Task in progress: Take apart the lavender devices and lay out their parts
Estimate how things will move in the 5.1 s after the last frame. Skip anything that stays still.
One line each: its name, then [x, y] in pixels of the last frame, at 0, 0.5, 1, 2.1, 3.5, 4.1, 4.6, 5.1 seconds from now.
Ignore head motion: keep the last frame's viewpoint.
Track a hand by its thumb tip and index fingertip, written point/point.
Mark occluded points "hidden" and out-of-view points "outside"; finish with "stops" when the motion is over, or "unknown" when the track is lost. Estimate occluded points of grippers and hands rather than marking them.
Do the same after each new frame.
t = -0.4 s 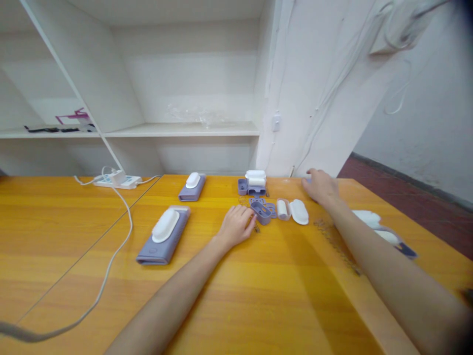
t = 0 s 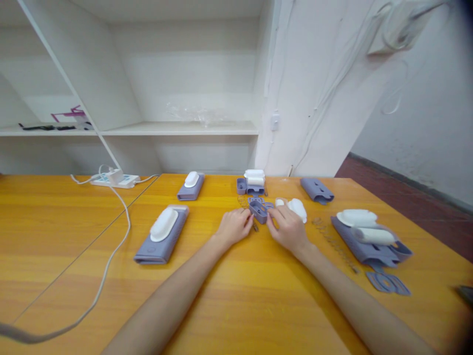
white oval brush: [298, 208] [298, 208] [298, 208] [298, 208] [296, 205] [298, 206] [312, 182] [318, 182]
left hand: [253, 217]/[249, 220] [256, 219]/[252, 217] [263, 232]/[257, 219] [265, 230]/[253, 222] [264, 226]/[252, 227] stops
right hand: [270, 215]/[268, 215] [272, 218]/[267, 212] [271, 218]/[268, 212] [265, 222]/[270, 222] [292, 209]/[293, 203] [297, 213]/[300, 207] [310, 184]/[316, 182] [326, 184]/[325, 181]

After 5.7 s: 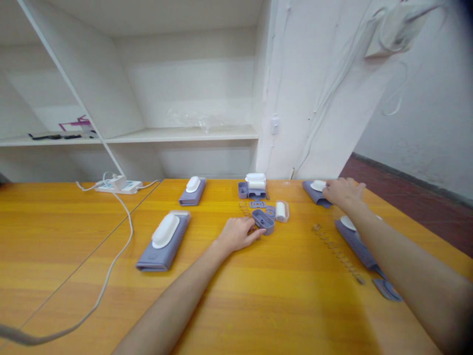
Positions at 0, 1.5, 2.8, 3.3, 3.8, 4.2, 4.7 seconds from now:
white roller in clear cap: [282, 211] [282, 211] [319, 187] [319, 188] [321, 188] stops
right hand: [328, 188]/[328, 186] [296, 183]/[298, 179] [327, 188]/[318, 183] [325, 188]/[321, 185] [313, 184]/[312, 182] [266, 202]/[267, 199] [264, 223]/[263, 224]

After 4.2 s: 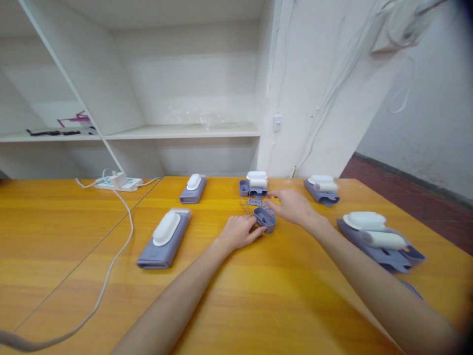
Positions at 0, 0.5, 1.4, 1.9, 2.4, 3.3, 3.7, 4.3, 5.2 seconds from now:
lavender oval cup insert: [265, 219] [262, 217] [357, 181] [344, 198] stops
flat lavender plate: [270, 211] [270, 211] [270, 211] [270, 211] [270, 211] [271, 209] hidden hidden [333, 211]
left hand: [265, 229]/[255, 229] [265, 232]/[255, 229] [265, 231]/[253, 231] [264, 231]/[253, 230] [265, 231]/[253, 231] [264, 231]/[253, 231] [265, 231]/[253, 230] [264, 231]/[253, 230] [254, 220]/[250, 226]
right hand: [268, 200]/[269, 197] [266, 221]/[265, 222] [360, 188]/[362, 182] [347, 198]/[350, 198] [349, 180]/[350, 180] [278, 212]/[276, 214] unknown

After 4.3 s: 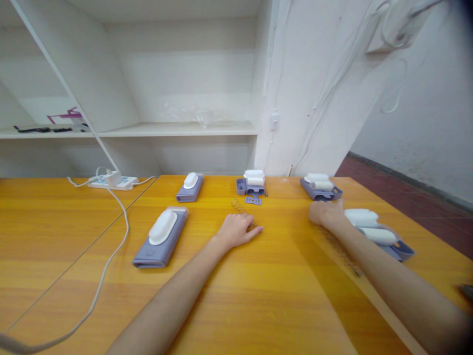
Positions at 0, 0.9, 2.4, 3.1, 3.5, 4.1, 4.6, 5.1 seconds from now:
small metal spring: [238, 207] [237, 206] hidden [311, 199] stops
lavender device body: [160, 245] [160, 245] [160, 245] [160, 245] [160, 245] [160, 245] [160, 245] [173, 238]
white oval brush: [163, 227] [163, 227] [163, 227] [163, 227] [163, 227] [163, 227] [163, 227] [174, 218]
left hand: [261, 229]/[250, 228] [251, 218]/[247, 224] [254, 219]/[247, 225] [255, 218]/[248, 225] [254, 219]/[247, 223] [251, 223]/[245, 224] [228, 239]/[223, 239] [189, 221]/[171, 213]
right hand: [315, 212]/[315, 214] [251, 226]/[248, 227] [304, 198]/[304, 198] [257, 228]/[259, 234] [259, 239]/[262, 246] stops

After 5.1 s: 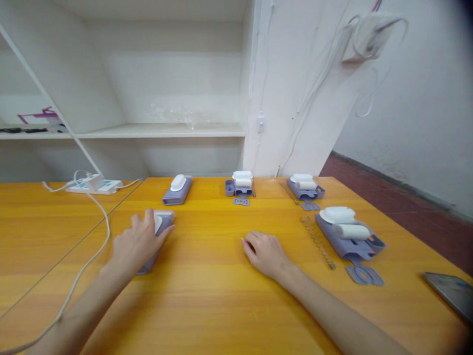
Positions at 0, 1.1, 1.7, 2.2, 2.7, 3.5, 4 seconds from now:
lavender device body: [157, 243] [243, 238] [240, 218] [239, 217] stops
white oval brush: [157, 222] [239, 227] [237, 208] [237, 207] [233, 203] stops
white lint roller: hidden [257, 232] [256, 212] stops
clear plastic cap: hidden [261, 233] [260, 212] stops
left hand: [172, 225]/[154, 217] [244, 256]/[246, 218] [242, 228]/[234, 200] [240, 226]/[231, 196] [238, 221]/[225, 195] stops
right hand: [246, 241]/[249, 247] [248, 249]/[244, 218] [248, 226]/[248, 201] [250, 227]/[248, 202] [254, 222]/[255, 203] [252, 223]/[255, 199] [248, 224]/[256, 208]

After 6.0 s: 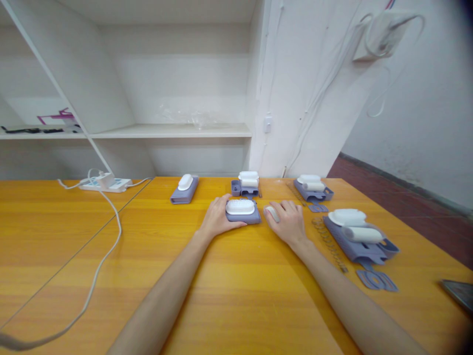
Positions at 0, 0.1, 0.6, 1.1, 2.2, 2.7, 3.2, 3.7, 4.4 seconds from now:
left hand: [245, 225]/[234, 196] [245, 225]/[234, 196] [245, 224]/[235, 200] [245, 225]/[236, 202] [245, 225]/[236, 201] [245, 225]/[234, 197] [244, 225]/[232, 196] [247, 225]/[235, 196] [238, 210]/[236, 199]
right hand: [270, 210]/[270, 206] [269, 210]/[271, 209] [269, 214]/[270, 218] [269, 214]/[270, 218] [250, 222]/[253, 203] [256, 228]/[255, 203] [262, 225]/[255, 202] unknown

